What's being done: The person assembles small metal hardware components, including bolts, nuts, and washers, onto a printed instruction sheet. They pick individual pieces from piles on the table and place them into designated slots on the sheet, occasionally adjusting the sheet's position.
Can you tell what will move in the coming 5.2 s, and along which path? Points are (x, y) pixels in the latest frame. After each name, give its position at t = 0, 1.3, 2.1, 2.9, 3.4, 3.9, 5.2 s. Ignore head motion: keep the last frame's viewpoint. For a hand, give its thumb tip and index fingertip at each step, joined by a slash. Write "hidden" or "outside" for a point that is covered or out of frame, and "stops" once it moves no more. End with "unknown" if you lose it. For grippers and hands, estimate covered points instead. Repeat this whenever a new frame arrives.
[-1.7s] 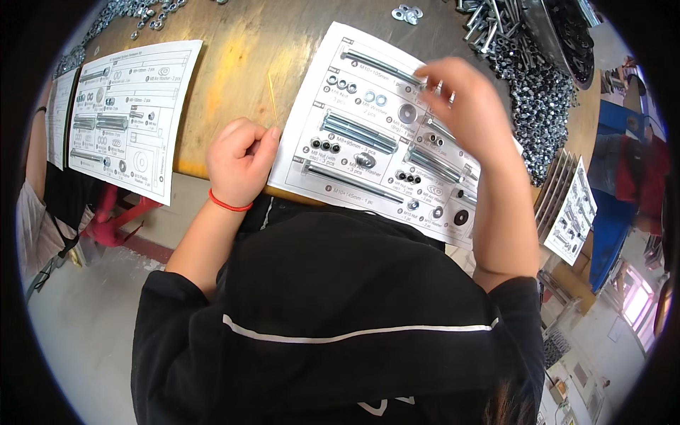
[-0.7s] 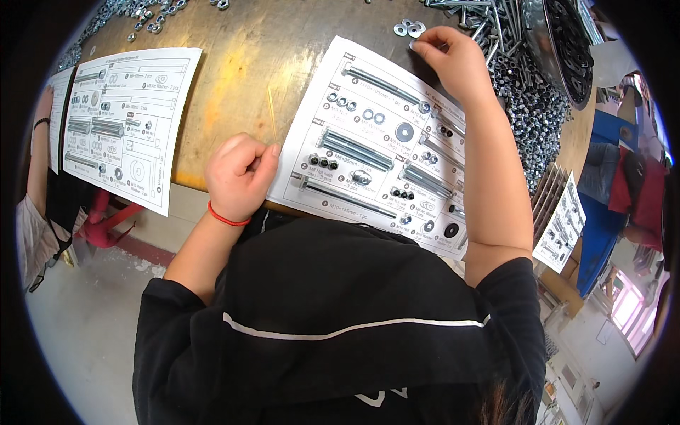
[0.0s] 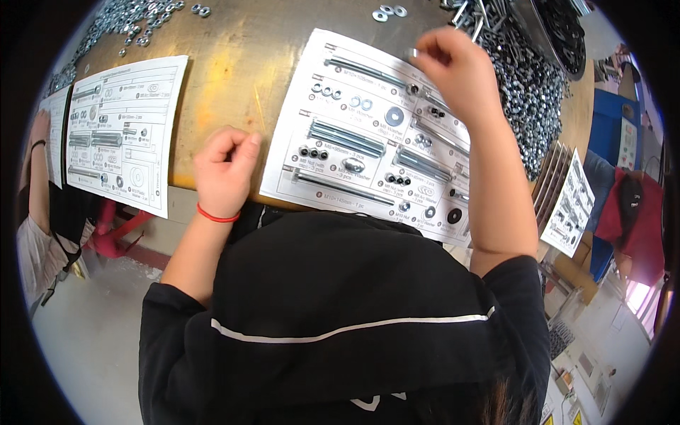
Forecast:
printed hardware kit sheet: (376, 139) (376, 139) (376, 139) (376, 139) (376, 139) (382, 145) (404, 130)
small stack of silver washers: (413, 53) (403, 12) (411, 25) (484, 149) (485, 146) (485, 146) hidden
left hand: (264, 141)/(255, 151) (260, 84)/(259, 81) (267, 86)/(265, 86) (250, 79)/(247, 79) (249, 80)/(246, 77) (281, 132)/(272, 99) (272, 74)/(286, 62)
right hand: (416, 59)/(423, 51) (410, 28)/(407, 17) (421, 26)/(426, 26) (482, 157)/(487, 155) (485, 152)/(490, 152) (468, 220)/(485, 206) (499, 216)/(502, 205)

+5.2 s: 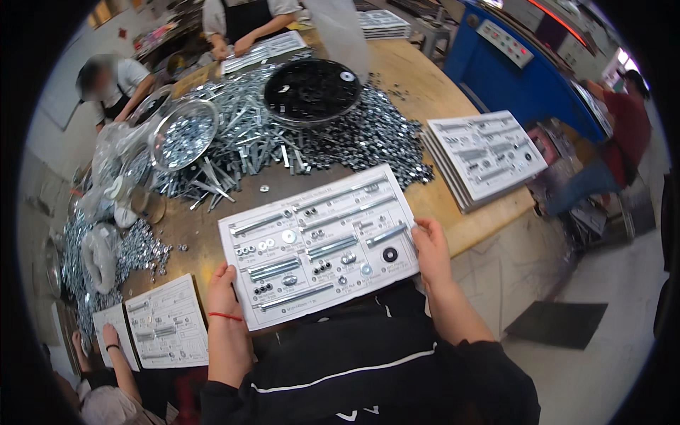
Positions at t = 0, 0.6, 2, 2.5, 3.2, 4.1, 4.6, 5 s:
printed hardware kit sheet: (319, 244) (449, 176) (479, 145) (489, 145) stops
printed hardware kit sheet: (165, 324) (165, 324) (165, 324) (177, 320) (204, 311) (315, 248) (319, 256) (319, 256)
left hand: (232, 265)/(236, 256) (375, 174)/(379, 166) (426, 167)/(421, 161) (154, 335)/(148, 341) (167, 360)/(165, 358) (246, 292)/(241, 297) (231, 198)/(234, 193) (224, 175)/(223, 166)
right hand: (413, 229)/(414, 221) (530, 155)/(528, 156) (521, 118)/(511, 112) (267, 262)/(258, 252) (238, 253)/(231, 235) (348, 177)/(347, 164) (255, 193)/(257, 188) (299, 181)/(300, 176)

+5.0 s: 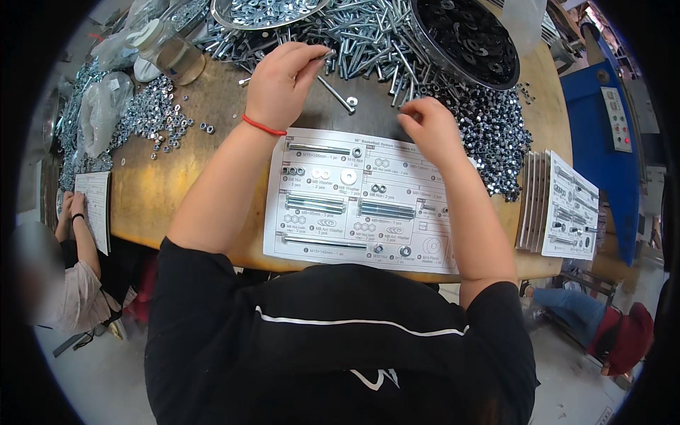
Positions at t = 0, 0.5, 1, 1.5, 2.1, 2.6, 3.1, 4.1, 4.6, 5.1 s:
long silver bolt: (329, 54) (363, 115) (434, 165) (435, 164) (419, 163) stops
long silver bolt: (336, 95) (392, 106) (442, 169) (441, 167) (419, 167) stops
long silver bolt: hidden hidden hidden hidden hidden hidden (429, 172) (417, 187) (408, 181) (417, 191)
short thick silver bolt: hidden hidden hidden hidden hidden hidden hidden hidden (289, 86) (353, 113)
left hand: (318, 62)/(323, 52) (351, 120)/(358, 110) (400, 159)/(402, 158) (401, 158)/(406, 157) (382, 124)/(378, 113) (337, 59)/(327, 56) (376, 117)/(382, 104) (391, 169)/(390, 156) (275, 84)/(273, 84) (342, 157)/(364, 130)
right hand: (400, 118)/(403, 112) (410, 121)/(409, 117) (461, 174)/(463, 168) (459, 173)/(462, 168) (466, 172)/(469, 162) (367, 69)/(367, 67) (444, 175)/(441, 170) (445, 195)/(446, 185) (443, 187)/(446, 178) (420, 186)/(426, 162)

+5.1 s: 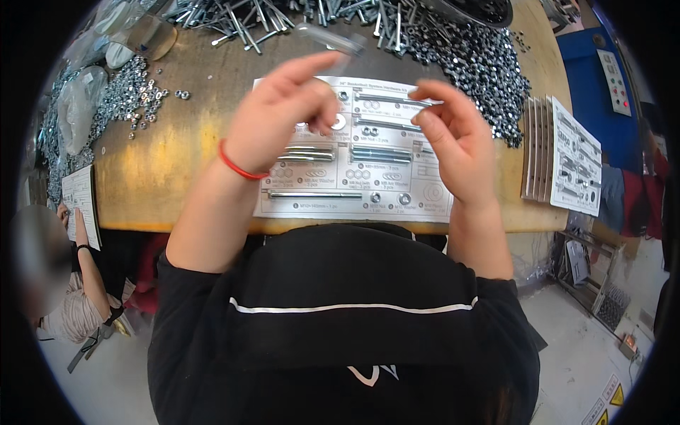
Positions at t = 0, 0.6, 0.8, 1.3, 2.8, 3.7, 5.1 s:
printed hardware kit sheet: (356, 149) (356, 149) (356, 149) (356, 149) (366, 148) (369, 169) (369, 169)
short thick silver bolt: (331, 40) (442, 174) (440, 173) (444, 197) stops
black plastic washer: hidden hidden hidden outside (444, 221) stops
left hand: (323, 92)/(347, 64) (321, 143)/(322, 115) (266, 153)/(262, 130) (233, 138)/(229, 129) (269, 135)/(253, 115) (309, 101)/(308, 81) (369, 85)/(366, 77)
right hand: (415, 120)/(420, 94) (447, 180)/(448, 170) (447, 179)/(448, 168) (461, 1)/outside (466, 183)/(469, 172) (457, 106)/(467, 97) (393, 91)/(395, 85)

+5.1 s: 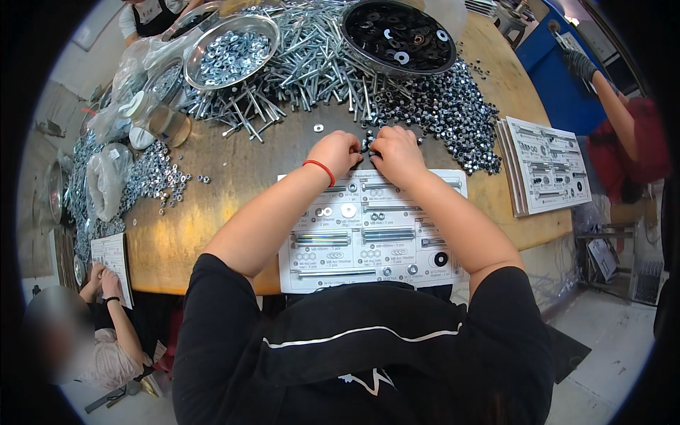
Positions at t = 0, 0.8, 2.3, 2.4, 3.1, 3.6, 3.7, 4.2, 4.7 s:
set of three black lock nuts: (363, 149) (370, 145) (336, 171) (327, 182) (308, 256) stops
set of three black lock nuts: (373, 150) (386, 148) (385, 213) (381, 229) (369, 254) stops
pair of black lock nuts: hidden hidden hidden hidden hidden (400, 142) (391, 140) (380, 188) hidden
left hand: (356, 156)/(353, 149) (364, 153)/(367, 141) (337, 176)/(339, 168) (325, 185)/(328, 178) (308, 262)/(309, 251) (263, 223)/(257, 215) (262, 222)/(257, 215) (262, 221)/(259, 216) (227, 197)/(222, 191)
right hand: (376, 157)/(376, 150) (389, 156)/(385, 145) (391, 216)/(387, 208) (386, 234)/(382, 226) (394, 227)/(391, 219) (398, 149)/(401, 140) (393, 148)/(394, 138) (382, 194)/(380, 185) (394, 184)/(394, 175)

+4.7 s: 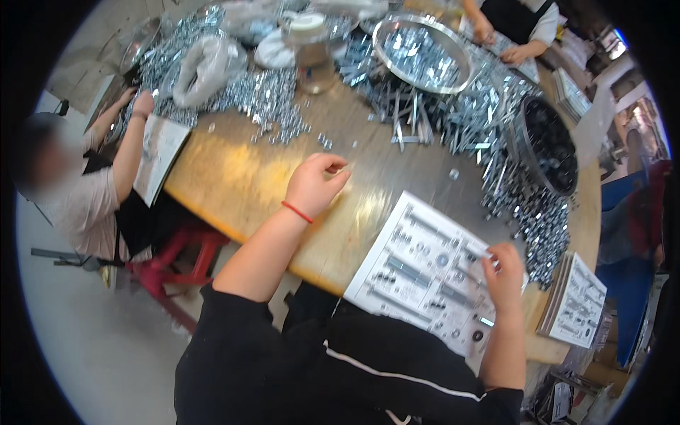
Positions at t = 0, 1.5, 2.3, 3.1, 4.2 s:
handful of silver washers: hidden (395, 66) (365, 158) stops
small stack of silver washers: hidden hidden (376, 184) (372, 187) (377, 201)
left hand: (345, 175)/(342, 166) (400, 69)/(394, 71) (349, 172)/(348, 167) (345, 167)/(345, 162) (342, 164)/(341, 161)
right hand: (485, 260)/(489, 253) (486, 269)/(488, 269) (398, 182)/(397, 177) (383, 181)/(386, 177) (379, 208)/(380, 198)

